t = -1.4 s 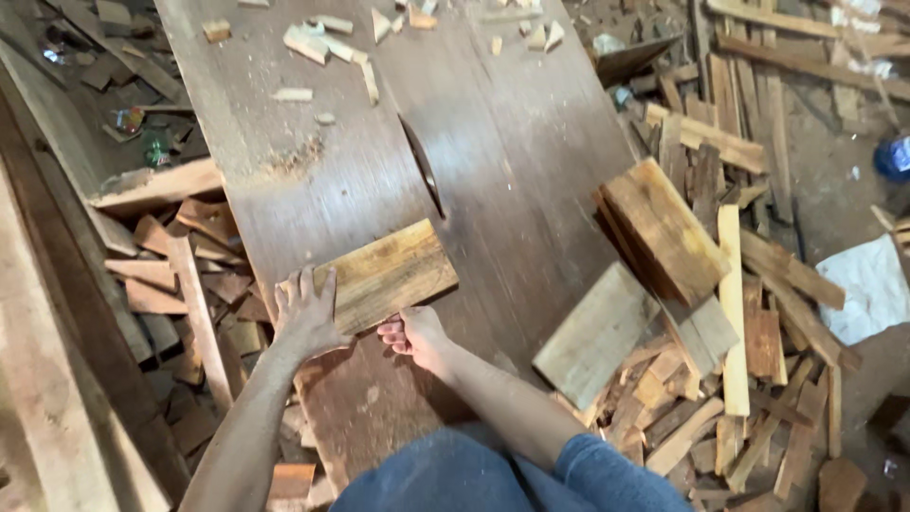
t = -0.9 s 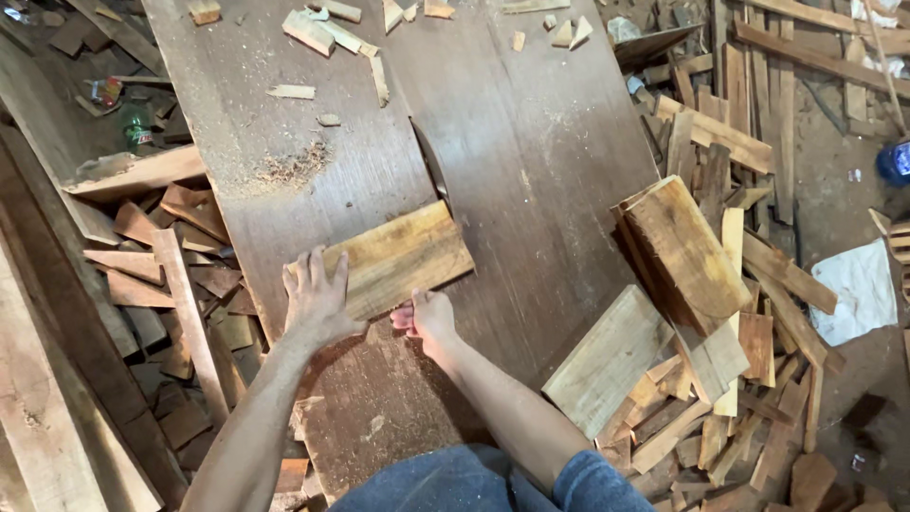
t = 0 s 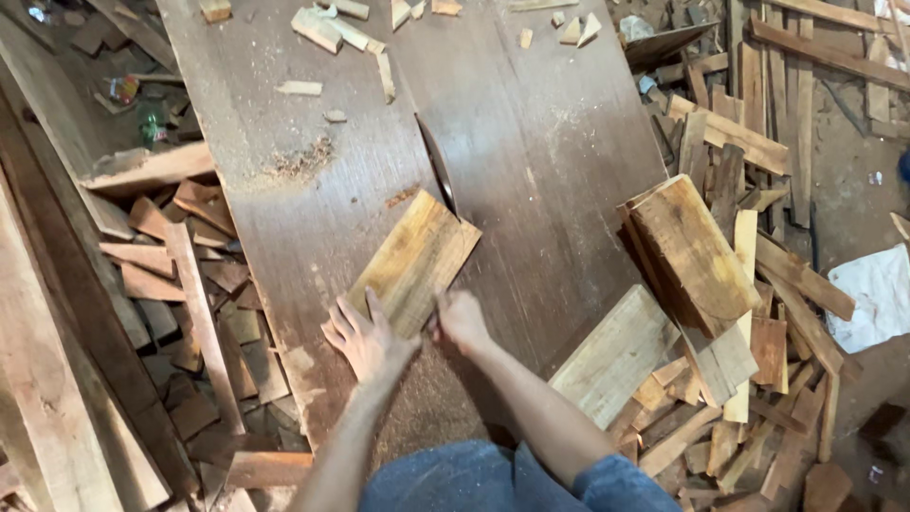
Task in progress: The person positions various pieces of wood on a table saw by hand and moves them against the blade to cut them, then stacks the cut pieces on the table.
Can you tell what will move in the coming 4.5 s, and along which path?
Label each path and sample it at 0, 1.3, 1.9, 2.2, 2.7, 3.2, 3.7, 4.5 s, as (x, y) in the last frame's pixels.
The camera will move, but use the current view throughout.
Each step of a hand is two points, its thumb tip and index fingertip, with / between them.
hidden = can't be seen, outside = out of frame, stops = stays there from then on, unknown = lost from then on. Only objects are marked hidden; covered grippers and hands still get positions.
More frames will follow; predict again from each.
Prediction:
yellow-brown board with dark streaks: (409, 266) (424, 265) (423, 259) (430, 276) (432, 280) (694, 278) (721, 282) (721, 282)
pale wooden board: (614, 358) (614, 358) (614, 358) (614, 358) (614, 358) (606, 359) (549, 368) (402, 292)
left hand: (422, 342)/(366, 288) (446, 315)/(388, 295) (429, 346)/(402, 296) (438, 354)/(407, 308) (457, 347)/(414, 306) (614, 416)/(589, 359) (518, 428)/(532, 367) (359, 358)/(357, 287)
right hand: (437, 290)/(434, 323) (452, 281)/(458, 295) (449, 337)/(467, 299) (458, 356)/(469, 317) (467, 353)/(476, 308) (723, 330)/(733, 309) (667, 338)/(673, 334) (437, 312)/(420, 328)

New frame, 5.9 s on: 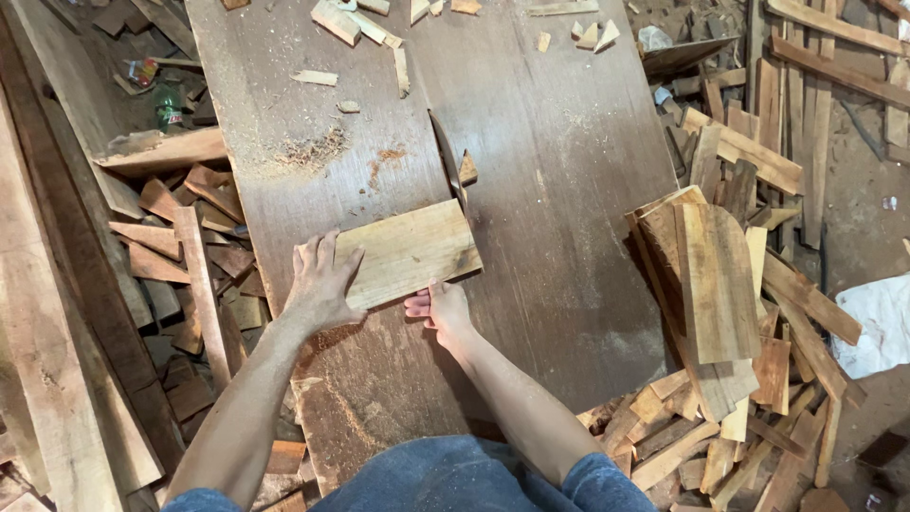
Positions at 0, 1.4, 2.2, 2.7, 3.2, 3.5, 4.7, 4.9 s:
pale wooden board: (401, 255) (405, 244) (422, 261) (426, 279) (431, 267) (432, 251) (529, 201) (532, 154)
left hand: (358, 314)/(358, 247) (401, 309)/(374, 260) (446, 327)/(396, 290) (408, 362)/(396, 297) (428, 344)/(407, 290) (440, 332)/(413, 282) (504, 398)/(481, 377) (500, 406)/(474, 391)
right hand: (436, 279)/(420, 293) (429, 271)/(424, 288) (451, 274)/(458, 285) (433, 366)/(450, 326) (454, 341)/(461, 308) (468, 325)/(471, 290) (552, 210)/(544, 199) (545, 164)/(549, 154)

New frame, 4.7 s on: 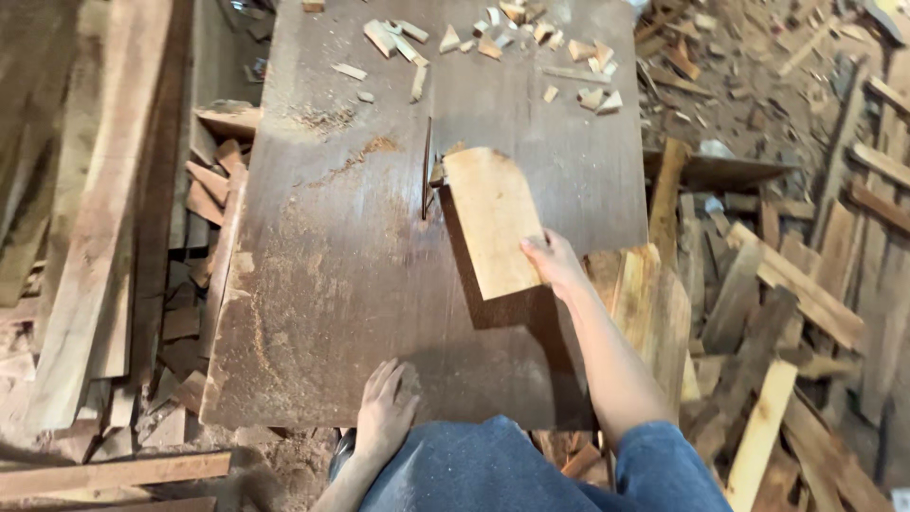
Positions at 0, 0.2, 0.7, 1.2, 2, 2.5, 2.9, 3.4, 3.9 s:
pale wooden board: (496, 222) (515, 187) (516, 218) (658, 329) (568, 493) outside hidden hidden hidden
golden board with a knot: (603, 277) (603, 277) (603, 277) (603, 277) (603, 277) (603, 277) (603, 277) (654, 312) (495, 338)
left hand: (415, 398)/(401, 368) (409, 406)/(391, 381) (419, 403)/(406, 379) (509, 394)/(501, 377) (469, 429)/(464, 435) (489, 391)/(493, 386) (522, 339)/(520, 340) (601, 352)/(590, 363) (446, 372)/(432, 359)
right hand: (523, 244)/(524, 236) (533, 205)/(544, 202) (545, 226)/(555, 219) (680, 375)/(699, 368) outside/(528, 502) outside (598, 454)/(614, 457) (645, 358)/(682, 356) (475, 417)/(518, 353)

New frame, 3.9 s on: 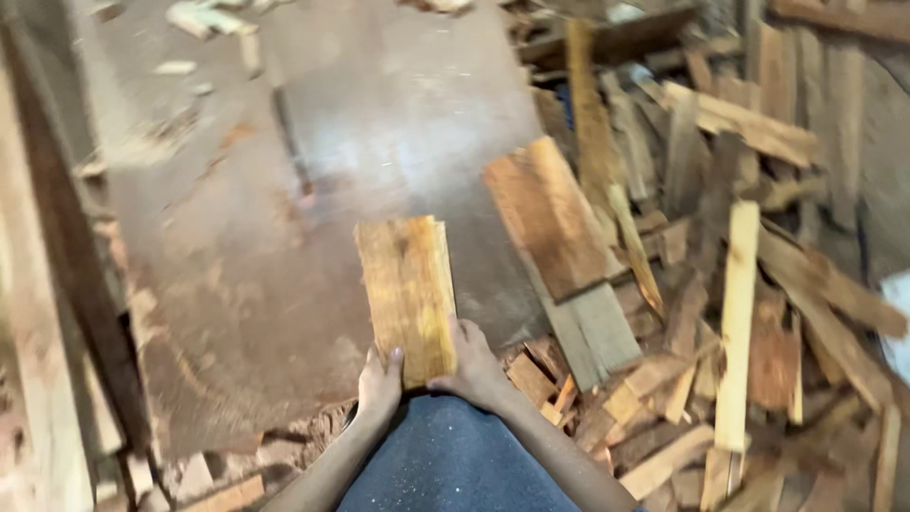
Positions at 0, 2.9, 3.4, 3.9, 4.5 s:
golden board with a knot: (407, 299) hidden (397, 284) (406, 310) (387, 288)
left hand: (398, 349)/(387, 341) (329, 390)/(318, 365) (345, 398)/(337, 369) (379, 421)/(359, 379) (348, 391)/(337, 350)

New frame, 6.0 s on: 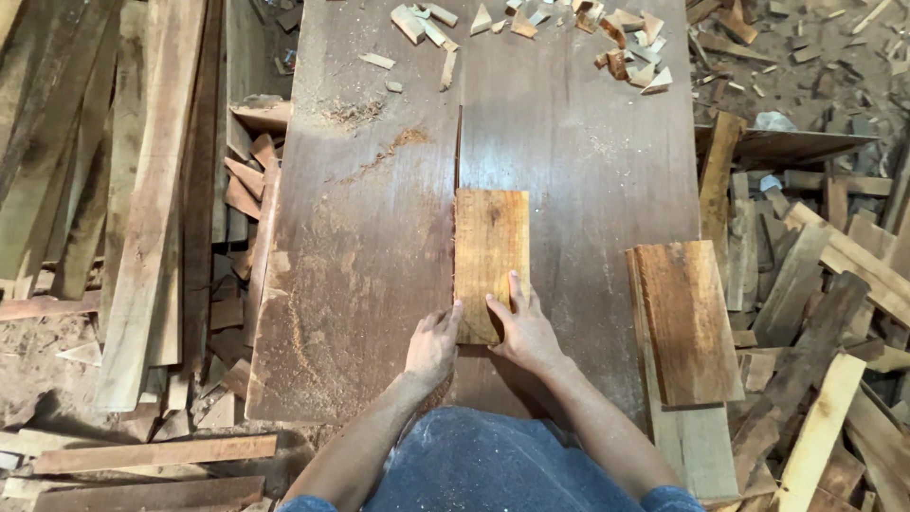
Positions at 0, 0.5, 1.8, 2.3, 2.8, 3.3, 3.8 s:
golden board with a knot: (492, 265) (495, 248) (495, 175) (492, 139) (531, 163) (571, 370) (586, 403)
left hand: (450, 344)/(456, 302) (449, 320)/(458, 284) (413, 323)/(395, 294) (379, 339)/(359, 308) (357, 393)/(325, 371) (488, 330)/(481, 310) (507, 384)/(495, 384)
right hand: (493, 354)/(489, 298) (494, 334)/(490, 279) (495, 252)/(492, 199) (490, 214)/(488, 161) (534, 240)/(534, 188) (617, 467)/(635, 438) (658, 464)/(663, 456)

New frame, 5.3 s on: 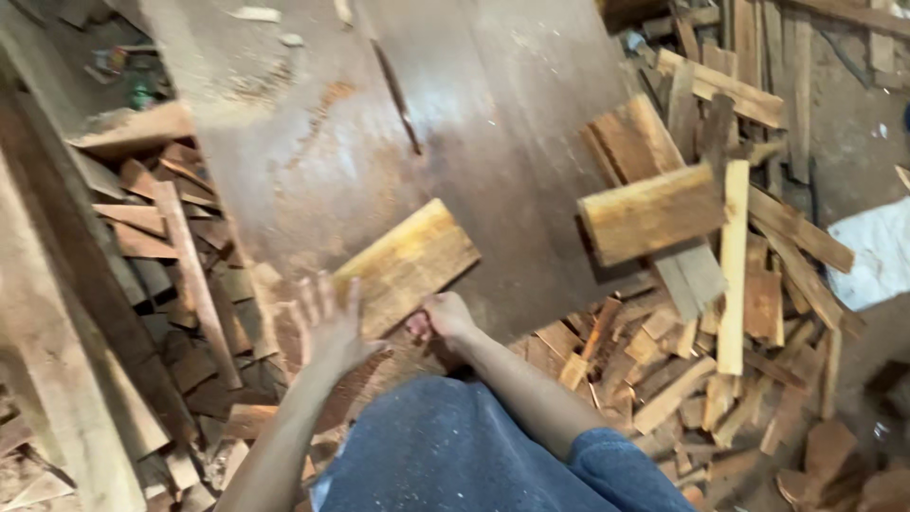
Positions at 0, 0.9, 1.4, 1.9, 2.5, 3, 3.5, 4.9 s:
golden board with a knot: (402, 267) (386, 227) (385, 226) (380, 207) (372, 212) (390, 210) (388, 213) (404, 225)
left hand: (384, 340)/(345, 278) (331, 283)/(331, 209) (331, 282)/(332, 208) (339, 267)/(330, 198) (347, 279)/(329, 211) (388, 280)/(342, 227) (393, 273)/(348, 224) (406, 296)/(376, 246)
right hand: (419, 299)/(413, 314) (405, 256)/(392, 275) (407, 254)/(396, 272) (408, 235)/(399, 253) (404, 235)/(396, 253) (403, 241)/(401, 270) (409, 241)/(412, 264) (429, 298)/(435, 262)

